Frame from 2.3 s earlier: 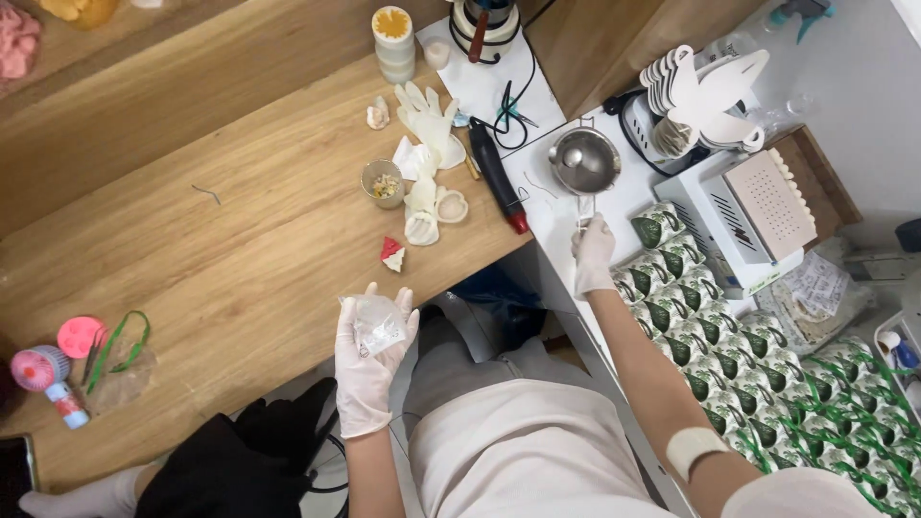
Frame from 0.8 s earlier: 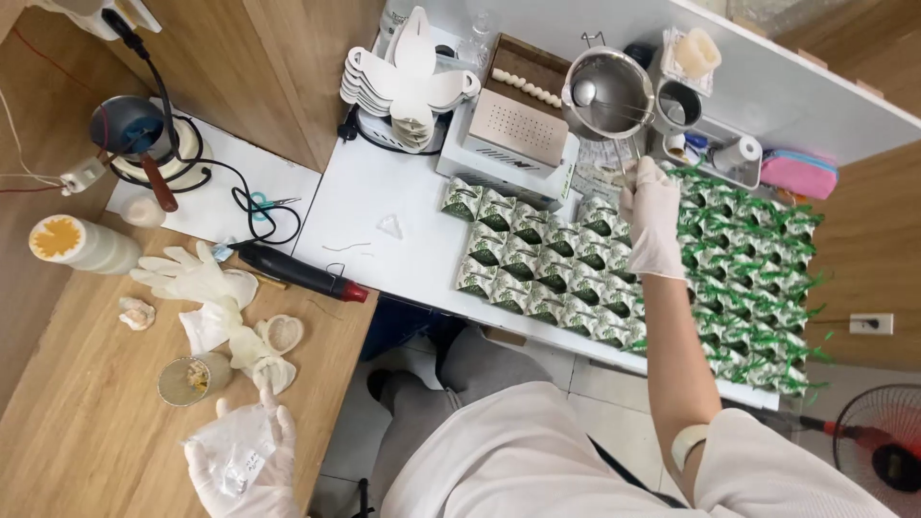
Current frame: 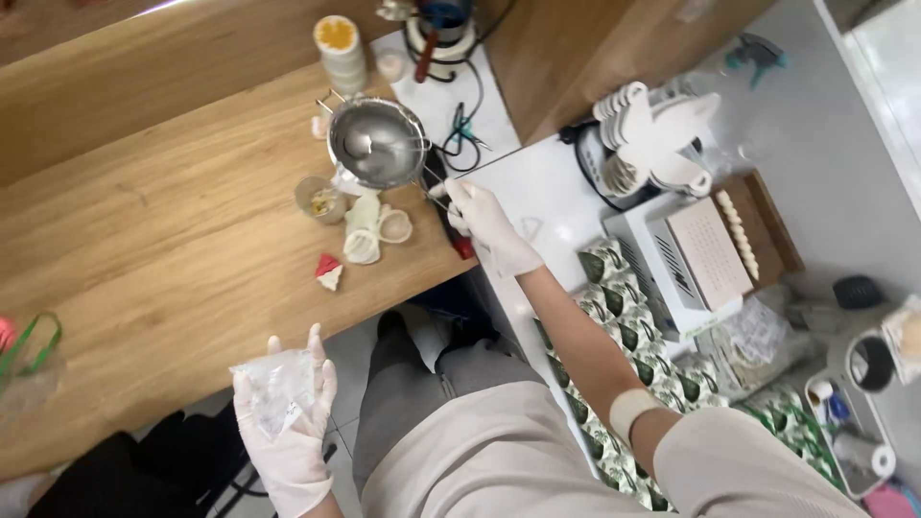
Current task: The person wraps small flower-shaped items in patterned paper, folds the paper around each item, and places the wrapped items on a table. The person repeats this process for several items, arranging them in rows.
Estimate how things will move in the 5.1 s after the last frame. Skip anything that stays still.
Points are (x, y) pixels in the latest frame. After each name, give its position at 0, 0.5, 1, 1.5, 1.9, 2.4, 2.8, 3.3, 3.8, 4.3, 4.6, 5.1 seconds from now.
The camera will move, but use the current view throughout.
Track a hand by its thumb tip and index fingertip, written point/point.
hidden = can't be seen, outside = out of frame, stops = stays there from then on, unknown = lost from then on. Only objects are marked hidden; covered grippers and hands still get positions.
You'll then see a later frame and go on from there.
steel melting pot with wire handle: (377, 142) (278, 117) (276, 114) stops
small clear plastic bag with label: (278, 388) (258, 479) (254, 441) (269, 392) (272, 389) (275, 372) (272, 374) (263, 381) (263, 381) (283, 367) (296, 366) (325, 361)
black heat gun with red tip: (445, 201) (445, 201) (445, 201) (445, 201) (445, 201) (445, 201) (445, 201) (443, 189) (413, 176) (405, 178) stops
thin piece of wire: (492, 210) (492, 210) (492, 210) (492, 210) (481, 222) (444, 249) (443, 246) hidden hidden hidden hidden hidden
small clear triangular plastic piece: (531, 227) (531, 227) (531, 227) (531, 227) (531, 227) (531, 227) (531, 227) (531, 227) (531, 227) (533, 215) (515, 184) (560, 196)
left hand: (236, 382)/(273, 344) (209, 472)/(245, 430) (208, 432)/(250, 393) (227, 379)/(267, 346) (234, 371)/(275, 340) (237, 357)/(280, 324) (232, 358)/(276, 325) (220, 364)/(268, 331) (221, 366)/(267, 332) (243, 350)/(288, 320) (258, 350)/(301, 320) (294, 338)/(336, 317)
right hand: (449, 182)/(434, 199) (329, 138)/(324, 152) (358, 164)/(365, 163) (494, 230)/(505, 215) (504, 233)/(508, 232) (430, 250)/(436, 255) (426, 251)/(445, 239) (444, 232)/(475, 205) (409, 237)/(442, 194) (526, 224)/(532, 206) (509, 187)/(516, 174) (557, 201)/(568, 181)

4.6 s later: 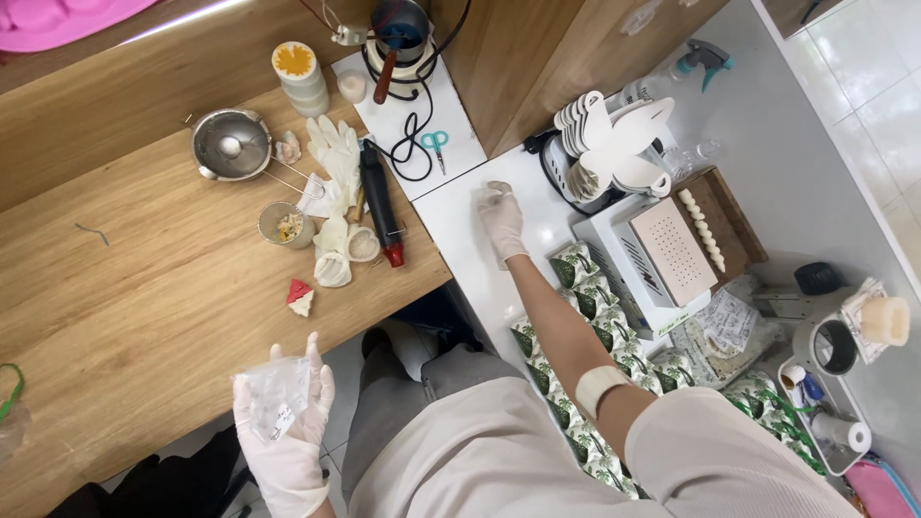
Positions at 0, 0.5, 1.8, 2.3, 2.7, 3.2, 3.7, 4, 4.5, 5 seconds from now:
small clear plastic bag with label: (276, 396) (306, 387) (354, 331) (234, 369) (168, 428) (81, 389) (44, 333) (105, 328) (233, 334) (392, 283)
small clear triangular plastic piece: (486, 194) (534, 202) hidden hidden hidden hidden hidden hidden hidden hidden
yellow flower-shaped wax piece: hidden hidden hidden outside outside outside (114, 398) (192, 374) (310, 348) (400, 287)
left hand: (235, 383)/(279, 348) (272, 367)/(314, 342) (318, 315)/(358, 296) (184, 368)/(226, 332) (113, 438)/(163, 386) (5, 398)/(69, 343) outside outside/(28, 283) (177, 376)/(184, 283) (355, 298)/(374, 266)
right hand: (480, 198)/(486, 185) (525, 209)/(535, 190) (737, 321)/(748, 320) (407, 193)/(416, 168) outside outside (102, 462)/(33, 398) (188, 427)/(135, 383) (316, 390)/(311, 357) (420, 338)/(428, 320)

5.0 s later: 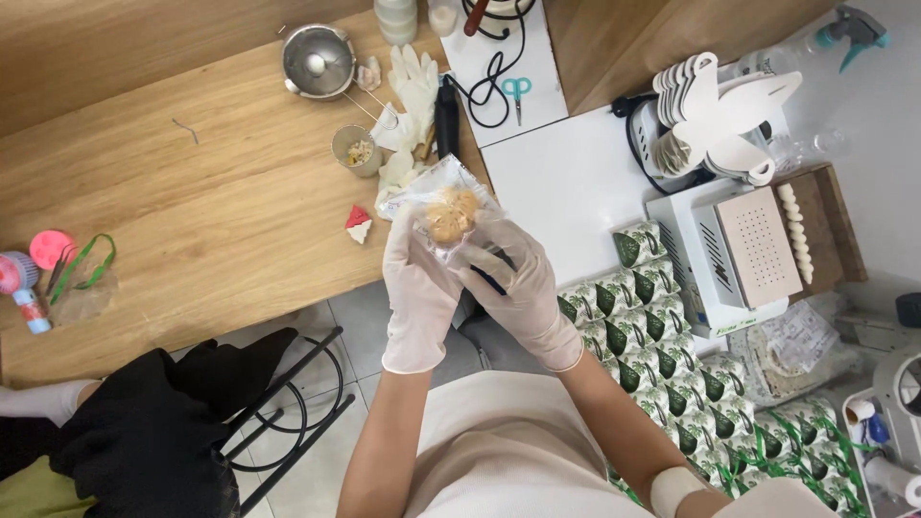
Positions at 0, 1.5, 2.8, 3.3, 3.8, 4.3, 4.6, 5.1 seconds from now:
small clear plastic bag with label: (443, 206) (555, 247) (515, 260) (560, 253) (631, 302) (623, 305) (602, 312) (643, 315)
yellow flower-shaped wax piece: (450, 214) hidden hidden hidden hidden hidden (588, 316) (639, 315)
left hand: (404, 213)/(429, 187) (513, 218)/(536, 199) (509, 235)/(514, 221) (552, 262)/(559, 244) (617, 271)/(622, 268) (601, 273)/(593, 276) (575, 290)/(583, 300) (620, 226)/(617, 216)
right hand: (461, 269)/(472, 250) (577, 248)/(586, 245) (541, 241)/(542, 224) (582, 255)/(576, 243) (647, 303)/(640, 286) (619, 333)/(632, 289) (592, 329)/(601, 296) (650, 319)/(636, 305)

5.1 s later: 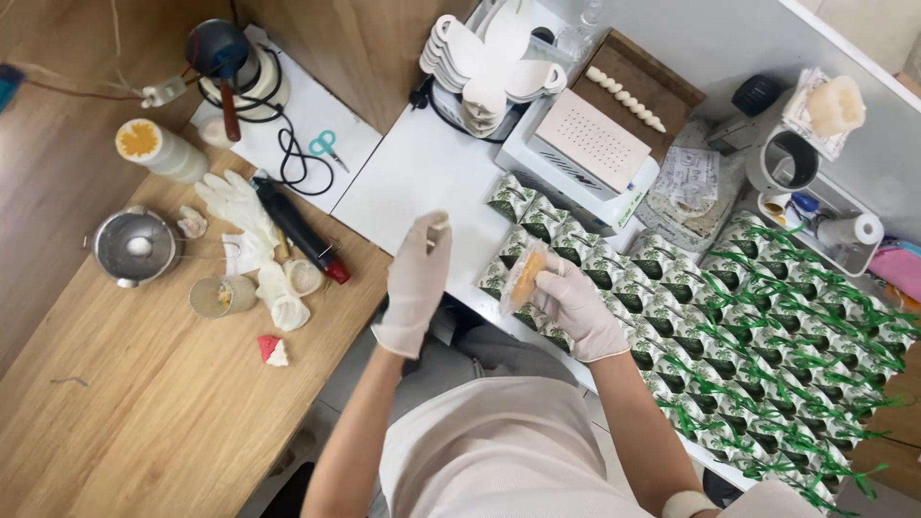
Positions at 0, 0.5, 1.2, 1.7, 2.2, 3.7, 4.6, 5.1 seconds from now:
small clear plastic bag with label: (525, 278) (601, 273) (600, 261) (633, 122) (573, 112) hidden hidden hidden
yellow flower-shaped wax piece: (527, 276) (603, 273) (602, 262) (632, 123) (571, 112) (609, 87) hidden hidden
petal-shaped leaf-patterned paper wrapper: (492, 69) (489, 55) (602, 68) (597, 80) (574, 102) (611, 61) (602, 61) (597, 77)
left hand: (447, 227)/(444, 216) (465, 103)/(465, 97) (534, 141)/(546, 121) (514, 123)/(511, 83) (540, 88)/(528, 83) (590, 97)/(619, 47) (588, 93)/(616, 58) (591, 74)/(593, 64)
right hand: (530, 279)/(516, 271) (620, 269)/(595, 253) (614, 265)/(605, 249) (637, 123)/(647, 105) (574, 112)/(582, 99) (598, 107)/(623, 81) (595, 88)/(605, 79) (600, 87)/(604, 81)

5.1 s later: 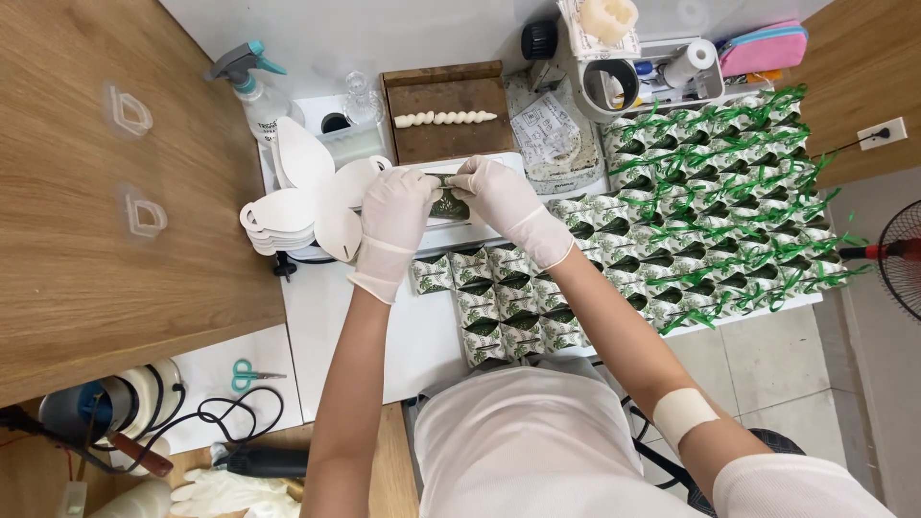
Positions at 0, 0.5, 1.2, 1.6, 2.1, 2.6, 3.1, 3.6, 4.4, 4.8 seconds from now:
petal-shaped leaf-patterned paper wrapper: (448, 200) (442, 200) (449, 199) (453, 199) (454, 201) (445, 205) (455, 202) (470, 208) (466, 197) (467, 196)
left hand: (440, 196)/(434, 188) (412, 216)/(361, 180) (436, 200)/(434, 178) (445, 199)/(439, 184) (444, 208)/(437, 193) (433, 231)/(399, 199) (423, 217)/(419, 198) (459, 205)/(456, 188) stops
right hand: (454, 194)/(452, 183) (455, 196)/(448, 188) (452, 193)/(449, 182) (465, 191)/(456, 162) (464, 192)/(468, 171) (448, 181)/(443, 167) (470, 191)/(464, 183) (480, 193)/(476, 185) (473, 191)/(474, 183) (475, 186)/(478, 183)

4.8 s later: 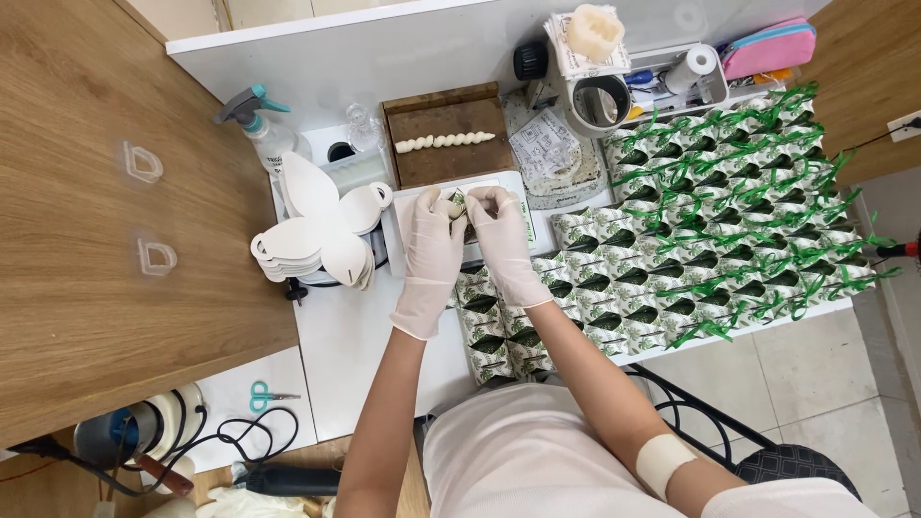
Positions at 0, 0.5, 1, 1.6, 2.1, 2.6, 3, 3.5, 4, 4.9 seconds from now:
petal-shaped leaf-patterned paper wrapper: (459, 210) (458, 212) (455, 209) (464, 221) (417, 337) (442, 325) (443, 318) (440, 318) (447, 343) (447, 343)
left hand: (459, 218)/(452, 208) (465, 218)/(451, 207) (467, 213)/(456, 216) (483, 243)/(455, 234) (446, 361)/(421, 350) (465, 352)/(441, 341) (472, 344)/(422, 316) (463, 346)/(408, 328) (416, 478)/(372, 487) outside
right hand: (468, 200)/(471, 196) (470, 201)/(473, 199) (470, 200)/(470, 199) (496, 206)/(482, 210) (585, 292)/(571, 291) (591, 328)/(575, 326) (597, 350)/(581, 349) (611, 375)/(594, 371) (529, 371)/(516, 371) (442, 487)/(437, 484)

